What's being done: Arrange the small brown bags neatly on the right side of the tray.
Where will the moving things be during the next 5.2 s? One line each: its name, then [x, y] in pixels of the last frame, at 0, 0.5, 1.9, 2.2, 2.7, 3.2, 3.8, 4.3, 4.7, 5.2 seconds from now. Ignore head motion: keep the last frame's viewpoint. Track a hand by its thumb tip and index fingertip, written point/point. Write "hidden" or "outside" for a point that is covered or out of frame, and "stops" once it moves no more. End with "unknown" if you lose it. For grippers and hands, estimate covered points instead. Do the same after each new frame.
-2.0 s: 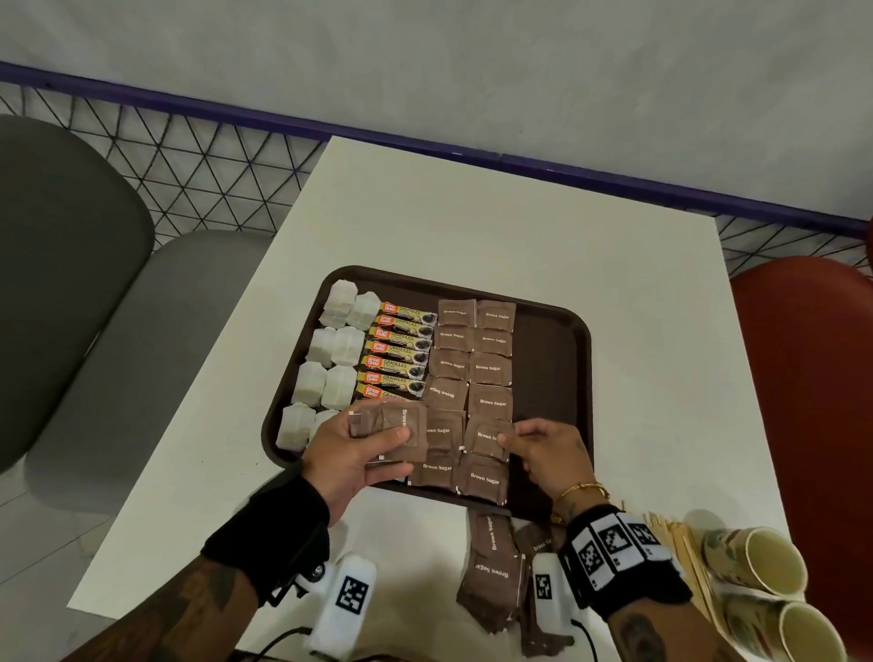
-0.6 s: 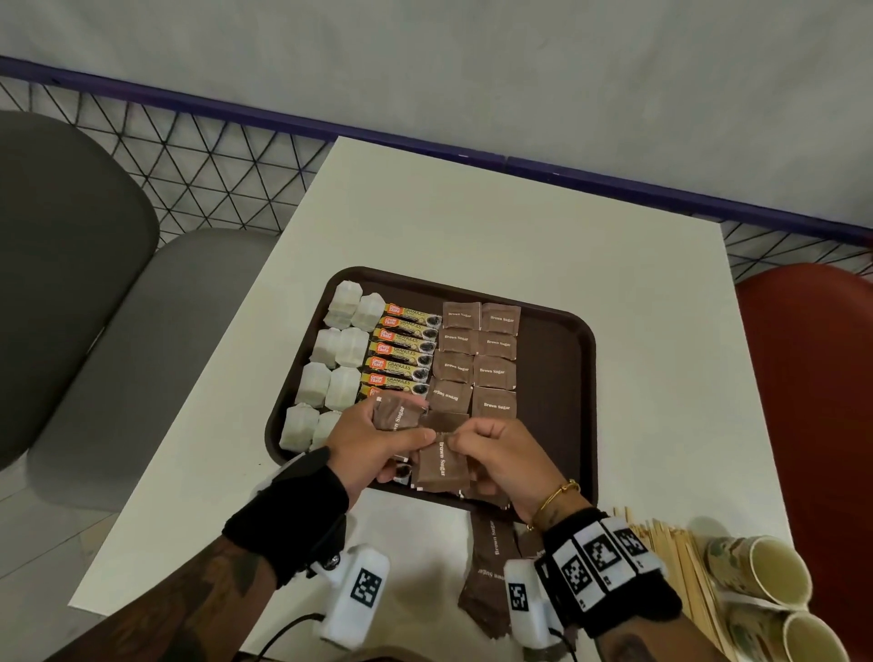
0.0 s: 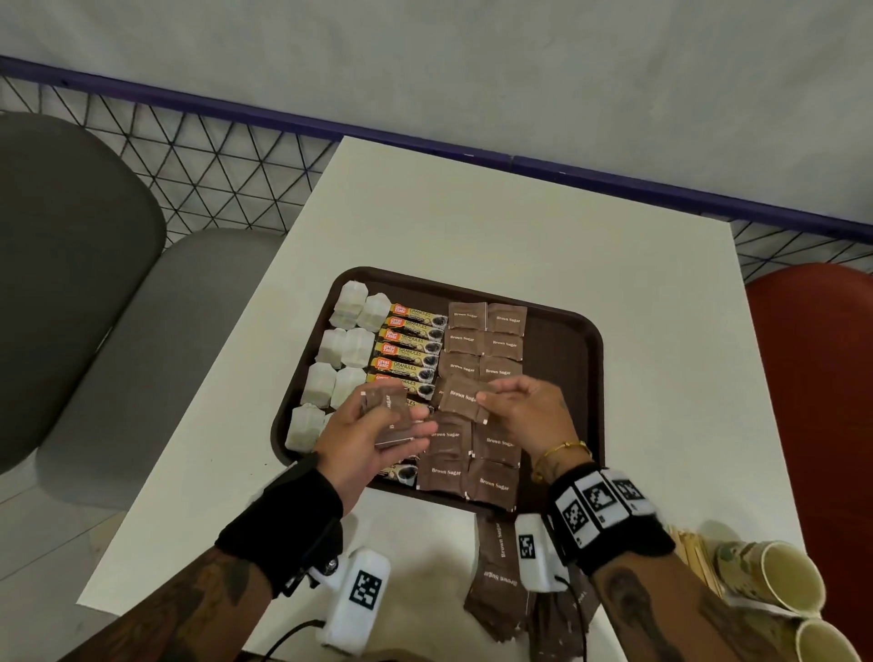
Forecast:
small stack of brown sugar packets: [387, 415] [390, 406] [406, 408] [410, 409] hidden hidden hidden hidden hidden hidden
handful of brown sugar packets: hidden hidden hidden hidden hidden hidden hidden hidden [574, 591] [536, 596]
brown sugar packet: hidden hidden hidden hidden [430, 396] [462, 361] [459, 367] stops
left hand: [405, 410]/[405, 382] [409, 418]/[399, 382] [417, 415]/[410, 386] [421, 415]/[415, 397] [427, 395]/[432, 394] [415, 381]/[418, 378] [373, 406]/[379, 409] [479, 524]/[464, 530] [510, 541]/[482, 544] [453, 548]/[448, 549]
right hand: [474, 397]/[484, 391] [463, 380]/[481, 380] [515, 397]/[519, 403] [509, 399]/[524, 401] [444, 412]/[445, 409] [476, 365]/[479, 358] [471, 356]/[476, 352] [555, 559]/[567, 561] [542, 606]/[572, 555] [512, 614]/[530, 563]

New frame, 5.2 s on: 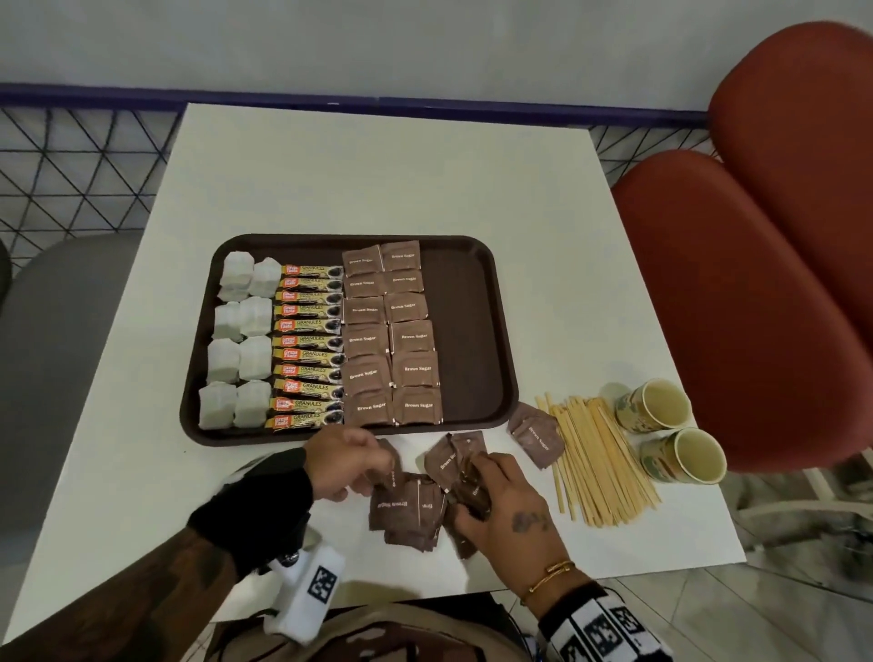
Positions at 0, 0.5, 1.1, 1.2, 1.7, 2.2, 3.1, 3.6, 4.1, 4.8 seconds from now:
handful of brown sugar packets: [472, 485] [493, 454] [392, 425] [392, 420] [382, 406] [397, 415] [411, 392] [387, 375] [364, 379] [345, 385]
left hand: [388, 466]/[383, 468] [375, 446]/[385, 402] [382, 386]/[388, 381] [369, 391]/[377, 372] [400, 392]/[404, 369] [415, 417]/[426, 378] [438, 401]/[420, 378] [403, 380]/[384, 367] [371, 351]/[364, 341] [366, 362]/[362, 360]
right hand: [453, 505]/[463, 460] [497, 476]/[489, 458] [401, 444]/[385, 422] [408, 435]/[394, 416] [398, 427]/[386, 414] [519, 434]/[525, 407] [445, 382]/[443, 372] [403, 374]/[404, 367] [398, 374]/[393, 364] [396, 369]/[392, 378]

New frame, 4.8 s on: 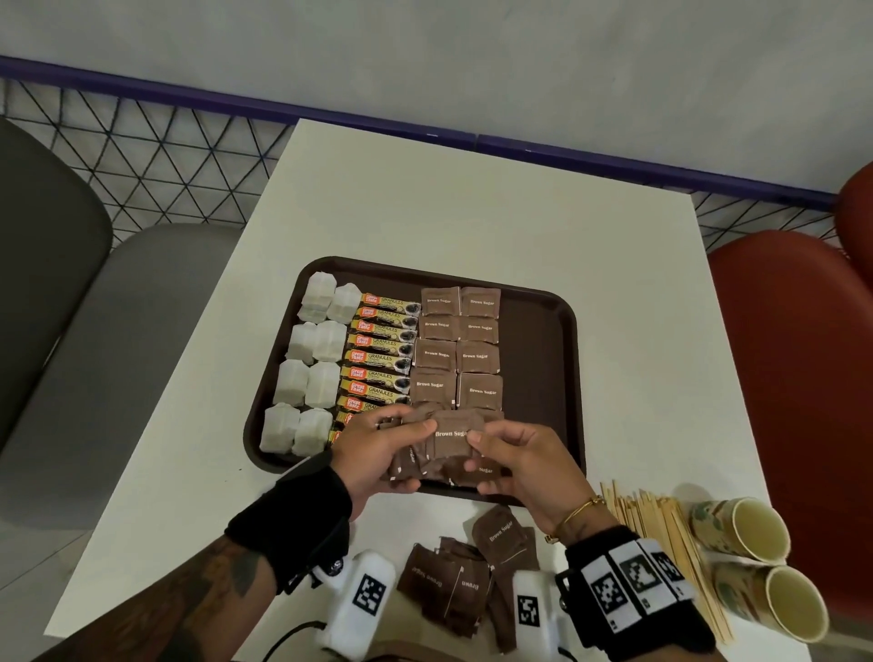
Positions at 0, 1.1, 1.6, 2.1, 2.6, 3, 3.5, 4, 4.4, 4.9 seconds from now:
handful of brown sugar packets: [413, 442] [400, 431] [395, 430] [407, 411] [406, 403] [407, 390] [397, 384] [392, 376] [382, 380] [372, 375]
brown sugar packet: [454, 433] [478, 391] stops
brown sugar packet: hidden hidden [431, 426] [478, 359] stops
brown sugar packet: hidden hidden hidden hidden hidden [435, 379] [481, 319] [476, 330] stops
brown sugar packet: hidden hidden hidden hidden hidden hidden hidden hidden [424, 375] [439, 324]
left hand: [439, 424]/[434, 418] [410, 412]/[398, 404] [425, 400]/[420, 407] [419, 404]/[418, 370] [420, 402]/[403, 375] [432, 391]/[411, 371] [406, 375]/[401, 349] [399, 360]/[402, 354] [404, 373]/[394, 350] [392, 368]/[372, 339]
right hand: [468, 436]/[461, 443] [495, 372]/[506, 378] [433, 424]/[437, 423] [486, 360]/[495, 356] [485, 351]/[498, 349] [439, 397]/[441, 396] [496, 321]/[496, 319] [484, 322]/[498, 318] [436, 364]/[437, 359] [447, 312]/[455, 313]

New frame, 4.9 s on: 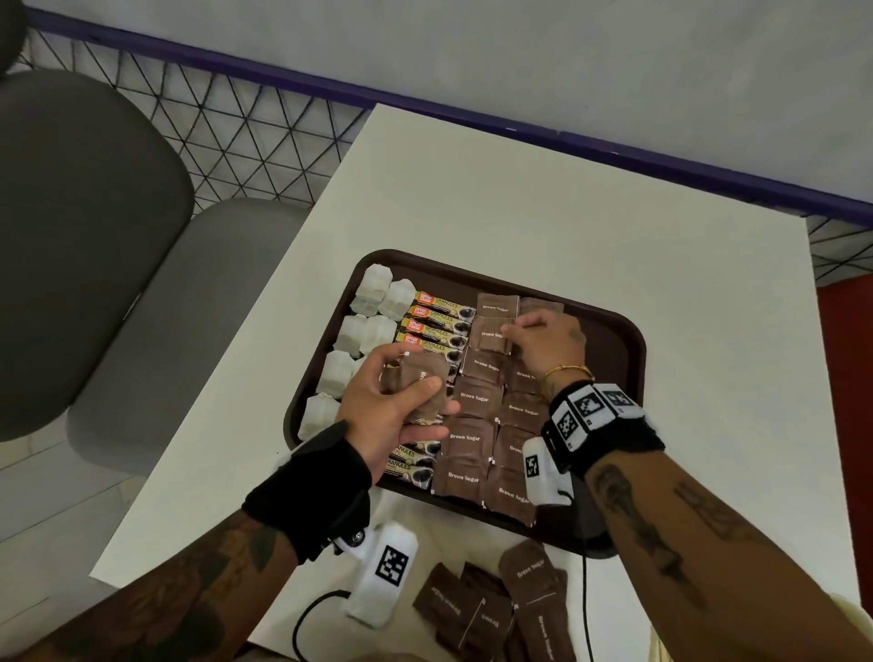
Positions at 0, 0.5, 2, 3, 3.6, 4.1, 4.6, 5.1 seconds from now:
handful of brown sugar packets: [417, 384] [429, 380] [412, 364] [446, 385] [438, 372] [447, 379] hidden hidden
brown sugar packet: hidden hidden hidden [472, 388] [542, 319] stops
brown sugar packet: hidden hidden hidden hidden hidden hidden [468, 450] [458, 481]
left hand: [438, 380]/[422, 346] [439, 374]/[438, 355] [420, 357]/[416, 323] [462, 375]/[455, 356] [440, 371]/[438, 342] [444, 368]/[445, 352] [457, 447]/[444, 437] [447, 469]/[434, 477]
right hand: [503, 323]/[512, 325] [471, 360]/[477, 367] [510, 291]/[519, 294] [476, 392]/[480, 387] [555, 307]/[551, 303] [550, 300]/[561, 300] [481, 460]/[481, 464] [474, 475]/[482, 494]

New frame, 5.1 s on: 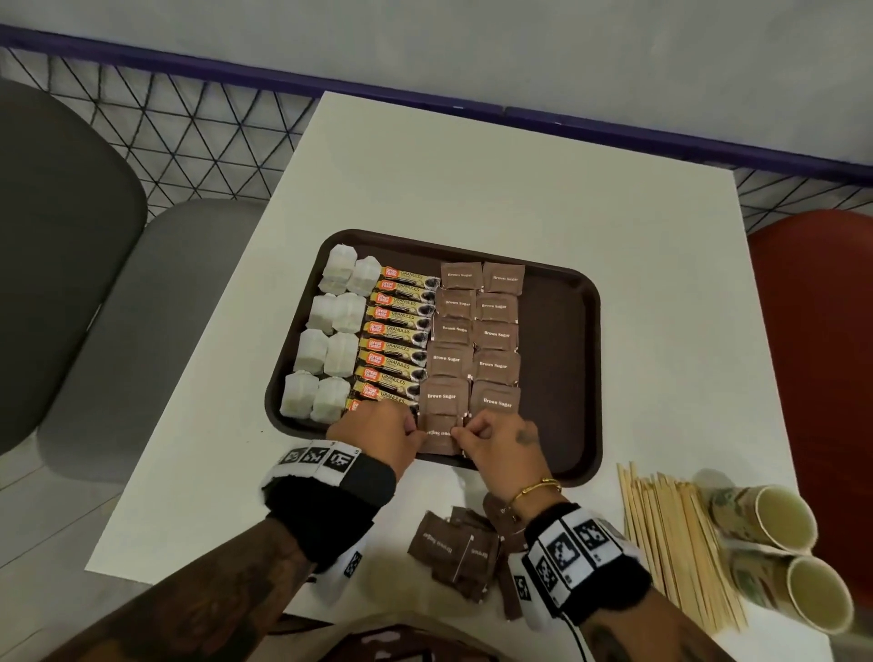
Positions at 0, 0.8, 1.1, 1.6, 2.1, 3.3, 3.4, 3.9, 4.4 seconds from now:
pile of brown sugar packets: [467, 550] [478, 548] [482, 549] [459, 529] [456, 482] [485, 533] [484, 531] [479, 494] [450, 481]
left hand: [427, 423]/[415, 433] [455, 565]/[456, 511] [448, 553]/[436, 533] [440, 527]/[438, 512] [477, 427]/[494, 476] [474, 577]/[478, 509] [466, 562]/[470, 514] [498, 520]/[511, 470] [493, 490]/[478, 462]
right hand: [452, 426]/[461, 443] [502, 517]/[527, 516] [526, 508]/[530, 506] [456, 536]/[462, 531] [455, 493]/[459, 496] [506, 572]/[521, 557] [511, 573]/[521, 553] [529, 564]/[526, 523] [491, 508]/[514, 494]

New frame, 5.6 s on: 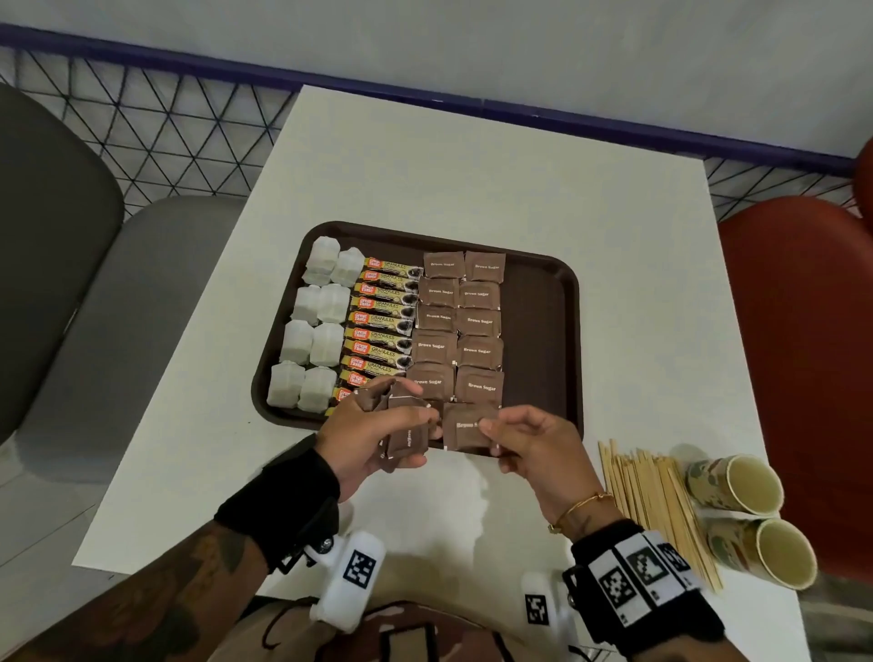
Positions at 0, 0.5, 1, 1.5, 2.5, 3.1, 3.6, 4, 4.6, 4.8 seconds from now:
pile of brown sugar packets: [398, 423] [394, 414] [395, 407] [386, 398] [387, 369] [382, 359] [369, 384] [361, 377] [370, 384] [373, 389]
brown sugar packet: hidden hidden [433, 407] [480, 387] [476, 387] [476, 387] [476, 387] [476, 387] hidden hidden
brown sugar packet: hidden hidden hidden hidden [460, 335] [476, 314] stops
brown sugar packet: hidden hidden hidden hidden hidden hidden hidden hidden [413, 390] [421, 405]
left hand: [430, 414]/[424, 392] [414, 407]/[409, 387] [429, 405]/[413, 387] [406, 385]/[408, 367] [398, 360]/[409, 347] [398, 358]/[400, 334] [383, 363]/[387, 350] [372, 362]/[369, 346] [407, 402]/[390, 374] [409, 408]/[398, 380]
right hand: [481, 427]/[490, 424] [486, 422]/[500, 432] [437, 425]/[443, 419] [490, 381]/[498, 380] [473, 333]/[477, 326] [477, 298]/[493, 301] [440, 354]/[444, 354] [436, 341]/[446, 338] [428, 398]/[437, 388] [430, 398]/[435, 397]

